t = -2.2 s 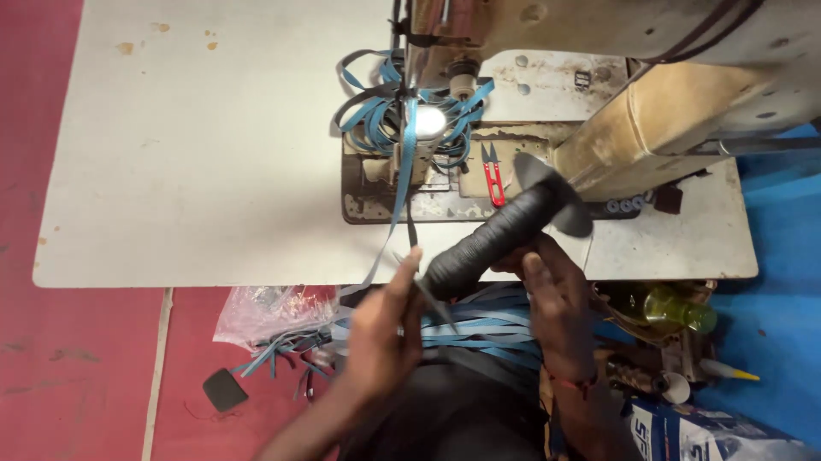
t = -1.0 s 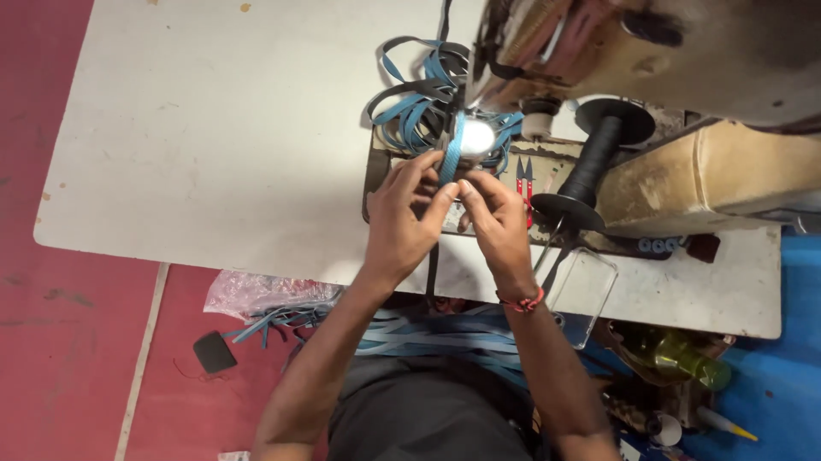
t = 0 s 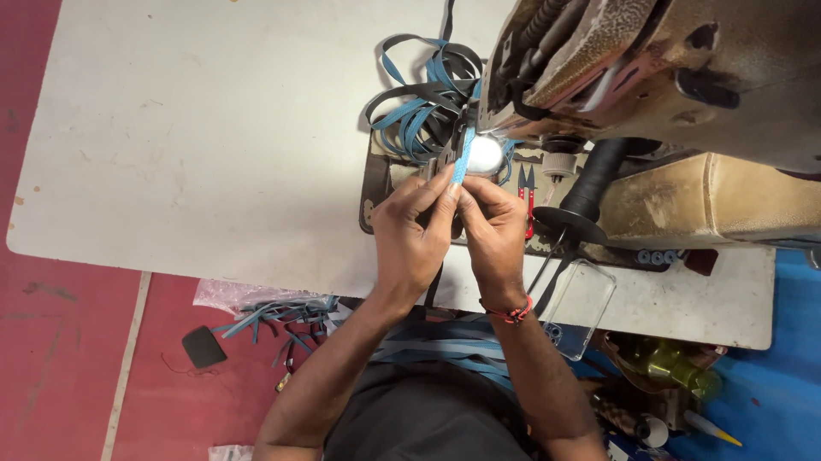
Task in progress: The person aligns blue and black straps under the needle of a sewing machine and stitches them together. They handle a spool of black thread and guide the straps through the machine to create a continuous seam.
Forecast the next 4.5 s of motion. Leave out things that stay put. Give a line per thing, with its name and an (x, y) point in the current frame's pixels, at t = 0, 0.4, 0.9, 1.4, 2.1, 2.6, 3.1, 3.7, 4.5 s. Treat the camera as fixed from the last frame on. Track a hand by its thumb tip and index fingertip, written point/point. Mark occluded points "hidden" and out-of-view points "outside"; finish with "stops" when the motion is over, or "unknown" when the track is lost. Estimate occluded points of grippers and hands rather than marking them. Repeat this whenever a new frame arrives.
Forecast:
black strap: (434, 284) (432, 286) (431, 291) (427, 298) stops

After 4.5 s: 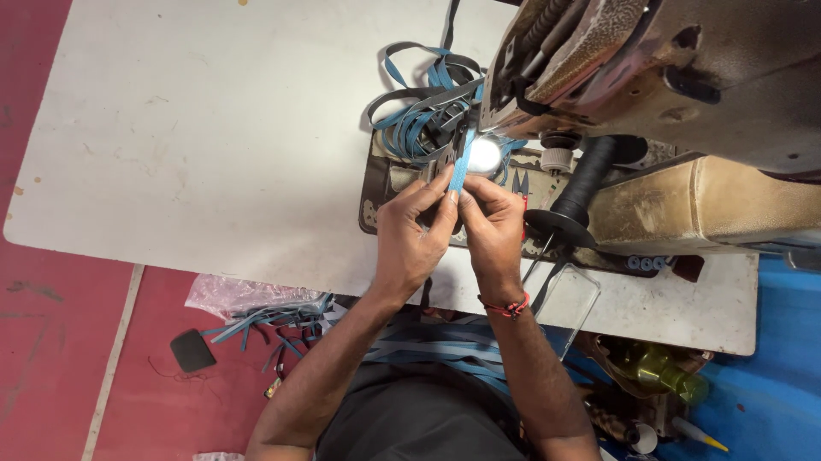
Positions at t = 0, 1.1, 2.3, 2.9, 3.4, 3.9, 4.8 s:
blue strap: (458, 175) (459, 176) (459, 173) (459, 173) (459, 169) (466, 150) (466, 136)
black strap: (427, 291) (427, 293) (430, 290) (430, 293) (427, 295) (430, 286) (435, 253)
left hand: (453, 198)/(453, 164) (454, 194)/(457, 164) (455, 193)/(455, 164) (454, 193)/(456, 163) (454, 189)/(454, 160) (456, 168)/(456, 161) (420, 350)/(419, 340)
right hand: (457, 189)/(446, 177) (457, 188)/(444, 178) (456, 187)/(444, 177) (455, 188)/(443, 176) (455, 187)/(443, 178) (458, 185)/(446, 173) (477, 371)/(478, 356)

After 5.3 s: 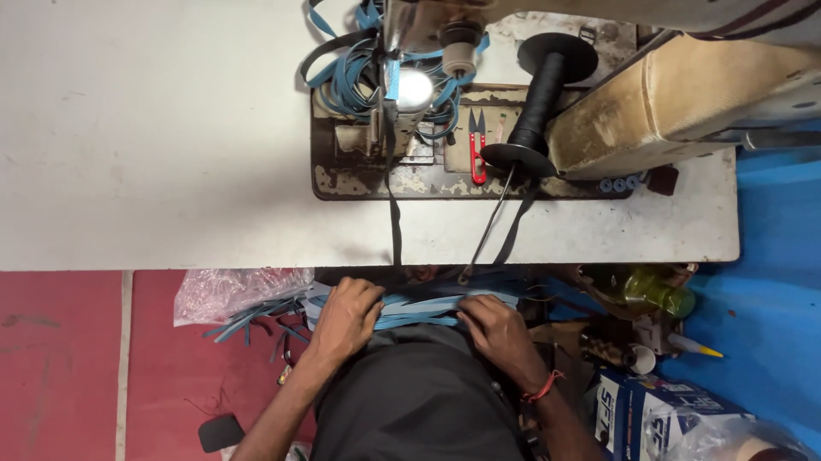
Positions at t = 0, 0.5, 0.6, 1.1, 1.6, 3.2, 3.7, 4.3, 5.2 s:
blue strap: hidden hidden hidden (415, 305) (439, 305) (383, 309) (370, 202) (380, 155) (379, 144)
left hand: (382, 306)/(383, 291) (392, 313)/(402, 298) (390, 311)/(402, 297) (393, 322)/(405, 301) (419, 324)/(426, 308) (37, 320)/(44, 312) (350, 224)/(347, 190) (375, 134)/(376, 138) (377, 147)/(372, 122)
right hand: (460, 316)/(463, 305) (441, 306)/(440, 291) (431, 308)/(430, 290) (428, 314)/(409, 284) (452, 316)/(450, 307) (681, 223)/(675, 216) (358, 242)/(353, 253) (408, 157)/(406, 142) (383, 181)/(376, 171)

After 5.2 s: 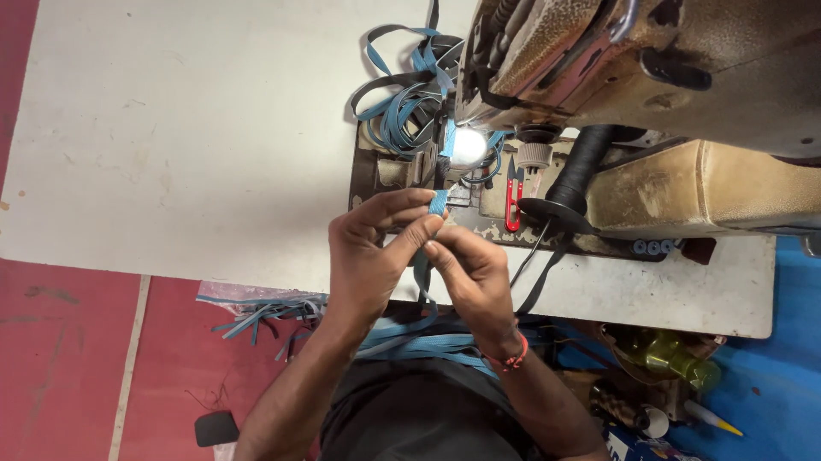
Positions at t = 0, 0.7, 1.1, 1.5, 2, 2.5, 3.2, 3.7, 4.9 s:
blue strap: (435, 215) (438, 199) (444, 196) (447, 163) (443, 172) stops
black strap: (422, 284) (427, 284) (420, 289) (415, 300) (406, 314) (408, 312) (404, 321) (404, 323) (402, 333)
left hand: (435, 223)/(431, 196) (438, 172)/(442, 191) (442, 164)/(437, 187) (443, 174)/(429, 167) (439, 193)/(435, 165) stops
right hand: (433, 249)/(426, 237) (441, 189)/(428, 188) stops

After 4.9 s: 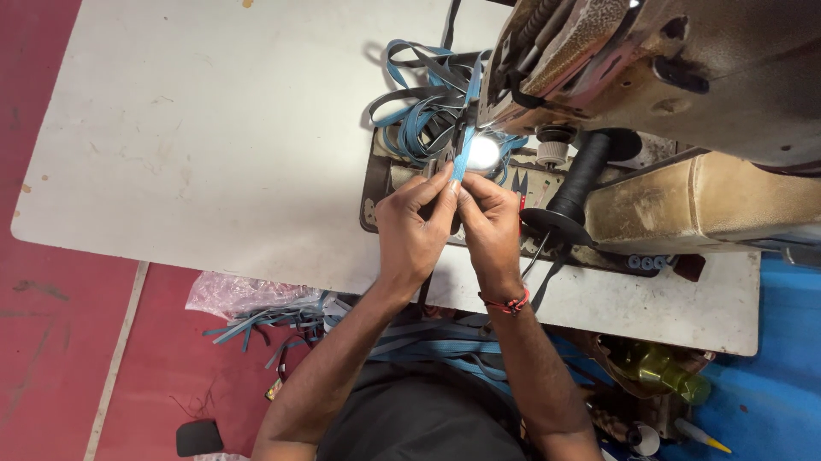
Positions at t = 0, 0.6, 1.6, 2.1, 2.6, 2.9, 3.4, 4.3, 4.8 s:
black strap: (425, 289) (424, 291) (424, 291) (429, 285) (433, 276) (436, 274) (437, 271) (437, 271) (428, 285)

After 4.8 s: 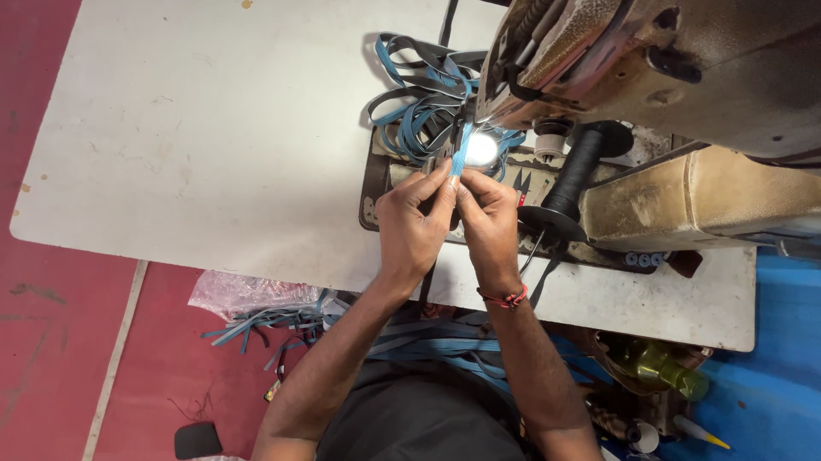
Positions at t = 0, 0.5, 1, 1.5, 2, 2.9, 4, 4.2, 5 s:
blue strap: (458, 163) (458, 164) (458, 164) (457, 165) (457, 165) (458, 166) (462, 134) stops
black strap: (427, 282) (425, 286) (429, 279) (435, 273) (438, 269) (440, 265) (445, 241) stops
left hand: (452, 182)/(448, 157) (453, 181)/(450, 159) (453, 183)/(449, 157) (453, 184)/(449, 157) (453, 185)/(448, 158) (454, 184)/(450, 159) (416, 327)/(417, 317) (419, 345)/(421, 330) (414, 332)/(419, 330)
right hand: (452, 180)/(437, 174) (452, 180)/(437, 174) (452, 180)/(438, 172) (452, 180)/(437, 174) (451, 181)/(437, 175) (452, 183)/(439, 175) (467, 341)/(461, 328) (462, 358)/(458, 343) (499, 322)/(504, 308)

